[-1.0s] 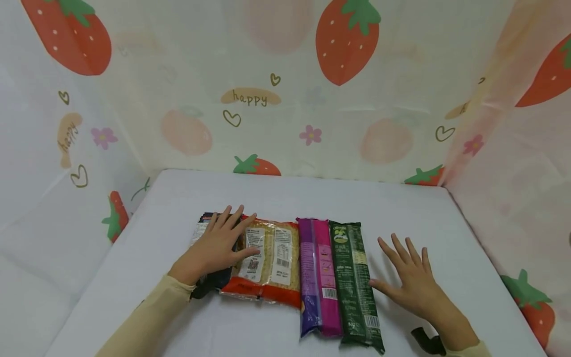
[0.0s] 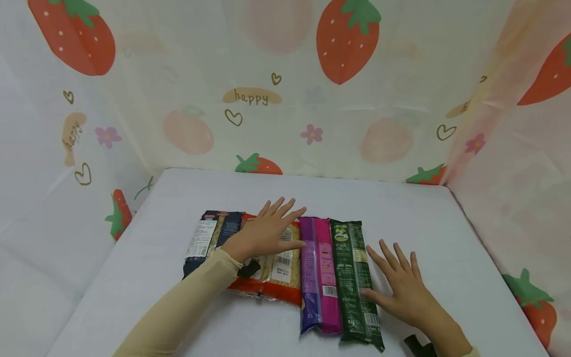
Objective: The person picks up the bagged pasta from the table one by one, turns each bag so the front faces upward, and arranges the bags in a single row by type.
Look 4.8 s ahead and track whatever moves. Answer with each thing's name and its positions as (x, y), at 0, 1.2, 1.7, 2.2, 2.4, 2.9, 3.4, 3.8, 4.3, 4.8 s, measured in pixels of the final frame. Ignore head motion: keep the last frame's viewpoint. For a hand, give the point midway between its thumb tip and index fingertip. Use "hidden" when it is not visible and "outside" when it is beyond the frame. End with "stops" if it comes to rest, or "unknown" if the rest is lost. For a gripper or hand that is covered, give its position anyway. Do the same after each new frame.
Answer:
green spaghetti bag: (354, 281) (354, 281) (354, 281) (354, 281) (354, 279) (355, 279) (355, 278) (356, 276) (353, 268) (347, 263)
left hand: (300, 224) (333, 223) (342, 227) (339, 232) (340, 233) (340, 233) (341, 232) (341, 229) (336, 218) (329, 205)
right hand: (354, 263) (347, 274) (343, 283) (342, 296) (342, 299) (341, 300) (343, 301) (346, 299) (345, 288) (342, 282)

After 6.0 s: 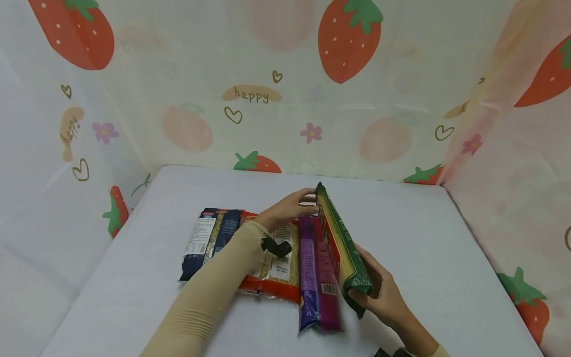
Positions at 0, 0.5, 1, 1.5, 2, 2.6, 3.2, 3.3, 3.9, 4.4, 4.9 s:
green spaghetti bag: (339, 244) (338, 243) (336, 240) (330, 238) (326, 237) (332, 238) (347, 234) (350, 234) (365, 228) (369, 226) (371, 223)
left hand: (313, 198) (310, 195) (309, 194) (304, 190) (299, 192) (307, 194) (319, 190) (320, 189) (336, 194) (343, 198) (347, 201)
right hand: (341, 257) (343, 250) (342, 250) (339, 253) (337, 255) (341, 261) (352, 255) (355, 254) (367, 247) (371, 242) (373, 235)

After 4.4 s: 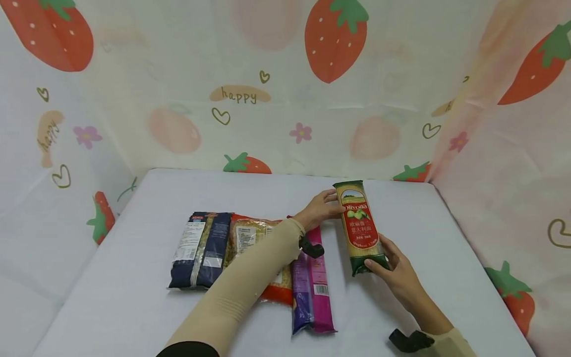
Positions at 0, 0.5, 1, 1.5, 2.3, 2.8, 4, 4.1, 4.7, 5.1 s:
left hand: (334, 197) (338, 201) (342, 204) (345, 206) (343, 210) (331, 204) (299, 215) (298, 217) (297, 221) (297, 222)
right hand: (362, 241) (364, 234) (366, 232) (367, 231) (369, 236) (359, 240) (305, 281) (303, 285) (296, 295) (298, 292)

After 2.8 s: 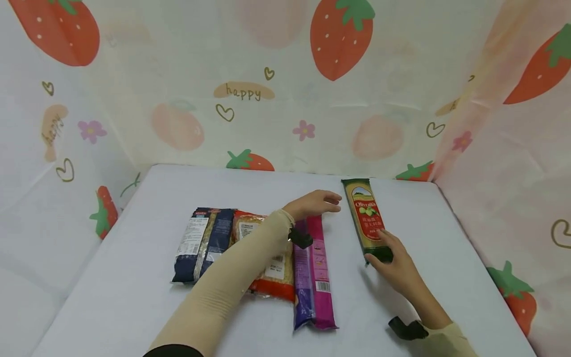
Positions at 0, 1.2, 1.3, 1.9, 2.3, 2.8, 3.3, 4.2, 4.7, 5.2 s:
purple and pink spaghetti bag: (312, 269) (312, 269) (312, 269) (310, 269) (310, 270) (311, 268) (315, 267) (316, 252) (318, 239) (324, 240)
left hand: (334, 202) (302, 213) (301, 215) (299, 219) (300, 220) (300, 220) (302, 218) (300, 193) stops
right hand: (362, 238) (307, 279) (306, 282) (298, 292) (300, 289) (302, 288) (309, 286) (315, 269) (318, 259) (327, 253)

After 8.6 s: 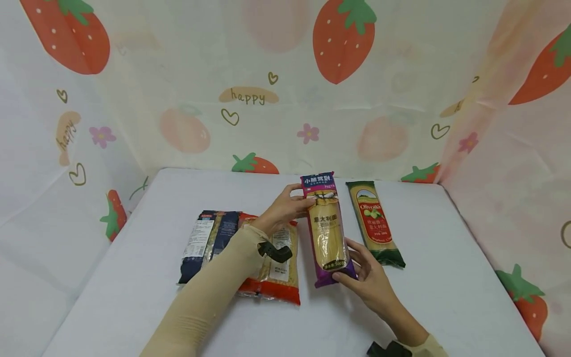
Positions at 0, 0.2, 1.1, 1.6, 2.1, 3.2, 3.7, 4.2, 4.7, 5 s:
purple and pink spaghetti bag: (327, 229) (329, 228) (334, 227) (335, 227) (335, 223) (341, 223) stops
left hand: (304, 190) (307, 191) (316, 196) (318, 199) (320, 199) (323, 200) (323, 203) (310, 206) (282, 204) (271, 205)
right hand: (331, 250) (332, 249) (337, 242) (337, 239) (338, 236) (344, 237) (344, 243) (331, 249) (306, 253) (294, 255)

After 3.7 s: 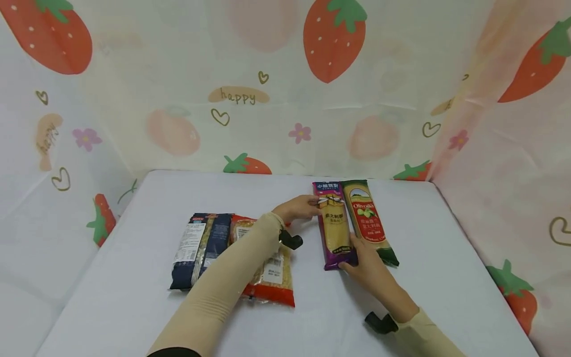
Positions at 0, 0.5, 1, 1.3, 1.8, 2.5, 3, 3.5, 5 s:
red-edged clear pasta bag: (264, 262) (264, 262) (264, 262) (264, 262) (264, 262) (255, 259) (255, 259) (259, 258) (283, 241)
left hand: (317, 203) (303, 206) (275, 204) (264, 206) (247, 219) (245, 227) (245, 230) (246, 230) (256, 197)
right hand: (338, 243) (324, 249) (300, 254) (288, 256) (276, 263) (259, 269) (259, 268) (266, 264) (292, 242)

